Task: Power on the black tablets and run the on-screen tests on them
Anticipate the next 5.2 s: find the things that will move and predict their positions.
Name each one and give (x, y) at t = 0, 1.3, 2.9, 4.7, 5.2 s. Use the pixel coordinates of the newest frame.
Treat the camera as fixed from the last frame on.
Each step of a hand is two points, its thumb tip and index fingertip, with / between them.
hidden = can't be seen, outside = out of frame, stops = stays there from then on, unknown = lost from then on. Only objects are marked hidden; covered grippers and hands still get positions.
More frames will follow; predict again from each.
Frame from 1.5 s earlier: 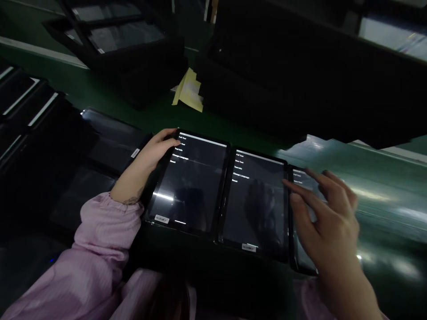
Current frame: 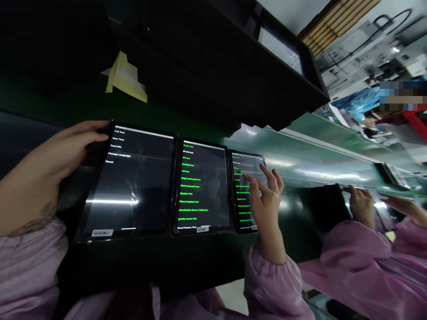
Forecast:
black tray of three tablets: hidden (204, 190) (209, 189) (314, 210) (314, 210)
right hand: (253, 180)/(243, 176) (239, 191)/(229, 180) (266, 181)/(255, 192) unknown

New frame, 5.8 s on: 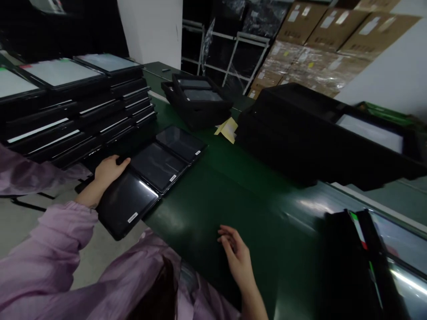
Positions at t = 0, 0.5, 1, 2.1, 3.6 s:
black tray of tablets: (152, 171) (213, 194) (232, 204) (236, 199) (236, 199)
black tablet: (157, 165) (216, 192) (232, 204) (237, 198) (237, 198)
left hand: (130, 158)/(122, 158) (201, 167)/(198, 161) (233, 167)/(230, 167) (244, 173)/(244, 168) (193, 142)/(192, 146)
right hand: (224, 234)/(222, 227) (286, 228)/(281, 223) (302, 233)/(304, 232) (305, 216)/(311, 212) (330, 231)/(310, 233)

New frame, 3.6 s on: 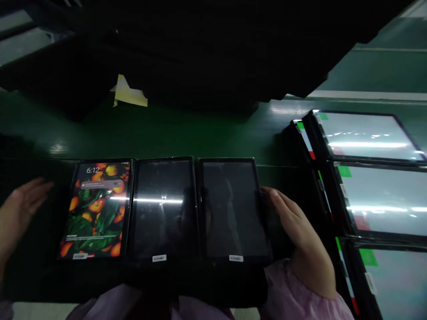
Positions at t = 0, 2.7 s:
right hand: (270, 189)/(257, 189) (272, 252)/(257, 244)

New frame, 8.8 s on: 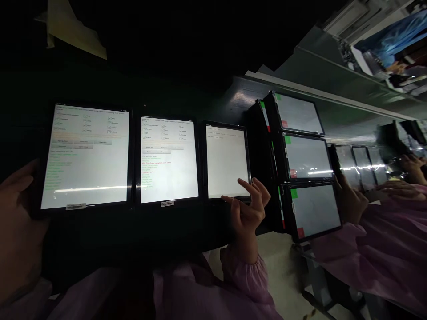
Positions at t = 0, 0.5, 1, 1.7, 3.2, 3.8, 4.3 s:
black tablet: (168, 160) (168, 160) (168, 160) hidden outside hidden hidden
right hand: (235, 199)/(221, 200) (190, 177)/(195, 165) (169, 151)/(183, 153) unknown

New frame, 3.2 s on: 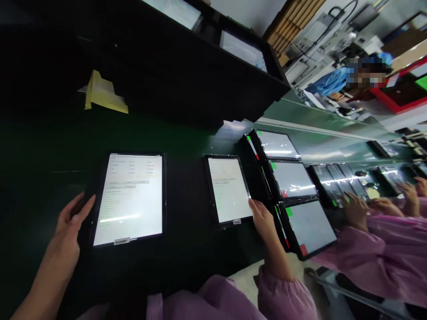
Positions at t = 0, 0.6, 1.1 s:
left hand: (76, 209)/(93, 199) (120, 235)/(89, 197) (119, 214)/(85, 192)
right hand: (250, 198)/(244, 203) (246, 204)/(248, 196) (251, 218)/(239, 213)

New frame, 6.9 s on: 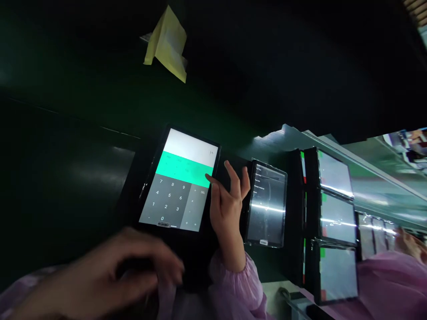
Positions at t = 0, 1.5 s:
left hand: (156, 280)/(165, 275) (151, 168)/(149, 145)
right hand: (215, 185)/(205, 175) (229, 183)/(217, 172)

